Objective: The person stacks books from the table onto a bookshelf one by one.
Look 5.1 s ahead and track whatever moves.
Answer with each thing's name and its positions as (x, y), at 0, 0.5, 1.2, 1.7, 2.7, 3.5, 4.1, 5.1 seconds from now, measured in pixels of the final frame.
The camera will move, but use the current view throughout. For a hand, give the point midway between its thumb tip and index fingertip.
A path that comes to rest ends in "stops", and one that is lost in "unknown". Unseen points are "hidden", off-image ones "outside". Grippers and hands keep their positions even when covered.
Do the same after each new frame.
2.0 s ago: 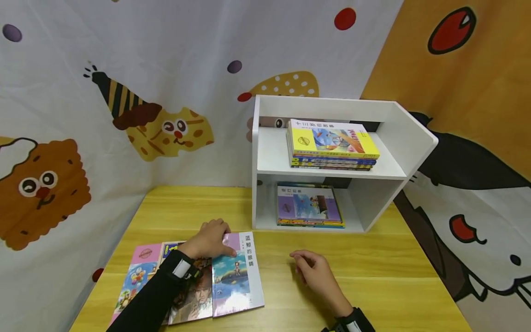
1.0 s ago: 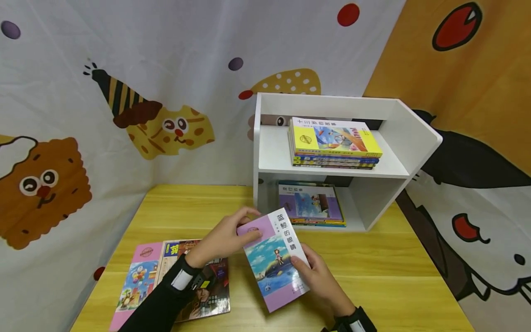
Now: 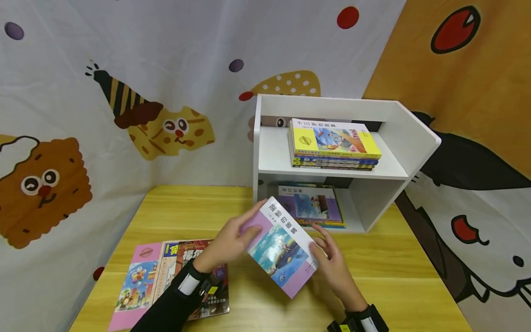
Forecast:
lilac book with blue whale cover: (280, 248) (285, 223) (301, 220) (331, 179) (345, 153) (337, 137) stops
left hand: (266, 214) (253, 200) (267, 205) (289, 166) (310, 161) (307, 149) (305, 148) (279, 187)
right hand: (316, 234) (332, 228) (346, 222) (379, 179) (387, 163) (376, 146) (373, 146) (367, 188)

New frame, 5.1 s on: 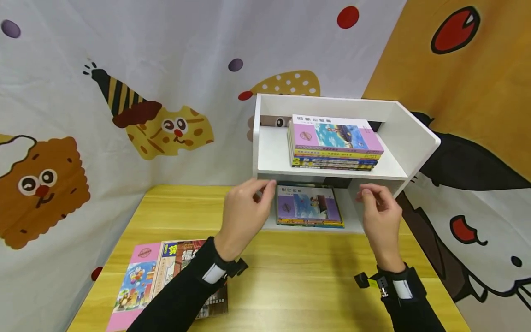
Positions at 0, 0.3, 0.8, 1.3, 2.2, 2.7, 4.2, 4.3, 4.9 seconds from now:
dark red Sherlock Holmes book: (195, 260) (195, 260) (195, 260) (204, 283) (212, 271) (255, 249) (281, 243) (280, 240) (284, 222)
left hand: (278, 188) (245, 219) (199, 245) (192, 265) (201, 240) (240, 220) (261, 213) (259, 212) (251, 206)
right hand: (366, 189) (337, 221) (323, 239) (316, 248) (306, 253) (285, 248) (307, 228) (313, 222) (325, 227)

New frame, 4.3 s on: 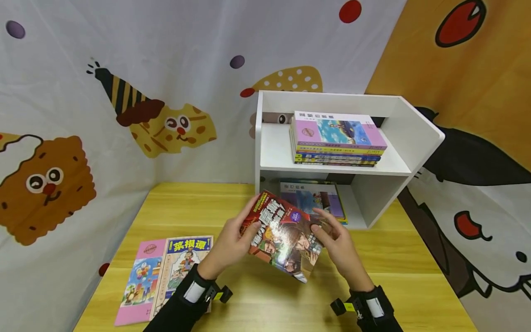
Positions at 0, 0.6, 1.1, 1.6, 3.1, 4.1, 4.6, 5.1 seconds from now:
dark red Sherlock Holmes book: (282, 236) (287, 218) (310, 220) (318, 210) (311, 198) stops
left hand: (262, 209) (254, 203) (278, 217) (294, 217) (288, 219) (282, 236) (227, 242) (175, 243)
right hand: (316, 219) (328, 224) (346, 224) (353, 212) (338, 211) (327, 229) (320, 249) (321, 251)

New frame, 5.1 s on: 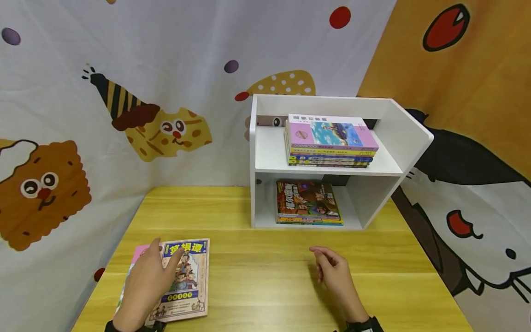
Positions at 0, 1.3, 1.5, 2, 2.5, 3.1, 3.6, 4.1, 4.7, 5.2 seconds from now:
beige comic book with blue and yellow title: (182, 279) (187, 273) (192, 261) (241, 236) (264, 236) (270, 238) (276, 238) (279, 233) (270, 202) (288, 206)
left hand: (171, 246) (181, 253) (188, 240) (235, 218) (255, 217) (236, 200) (255, 199) (255, 204) (235, 193) (252, 203)
right hand: (317, 252) (315, 255) (313, 253) (288, 245) (282, 246) (295, 244) (304, 233) (314, 226) (320, 220) (332, 216)

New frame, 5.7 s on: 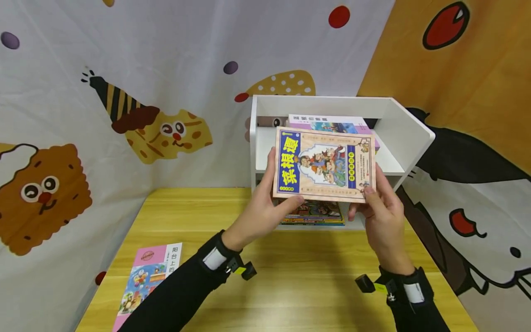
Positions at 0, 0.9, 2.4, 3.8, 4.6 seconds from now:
beige comic book with blue and yellow title: (324, 166) (339, 148) (332, 128) stops
pink book with colorful balloon cover: (145, 279) (145, 279) (145, 279) (145, 279) (155, 288)
left hand: (290, 170) (308, 148) (303, 143) (262, 239) (149, 257)
right hand: (375, 173) (386, 157) (374, 140) (312, 243) (316, 244)

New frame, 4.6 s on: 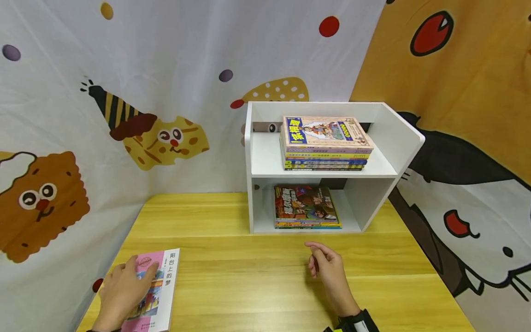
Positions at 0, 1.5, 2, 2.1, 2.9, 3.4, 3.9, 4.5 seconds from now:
pink book with colorful balloon cover: (151, 290) (217, 246) (255, 239) (257, 238) (272, 244) (263, 239) (255, 215) (274, 223)
left hand: (146, 262) (217, 221) (251, 215) (254, 215) (260, 206) (257, 209) (244, 200) (257, 215)
right hand: (313, 247) (286, 243) (268, 249) (271, 248) (297, 242) (300, 239) (319, 223) (327, 227)

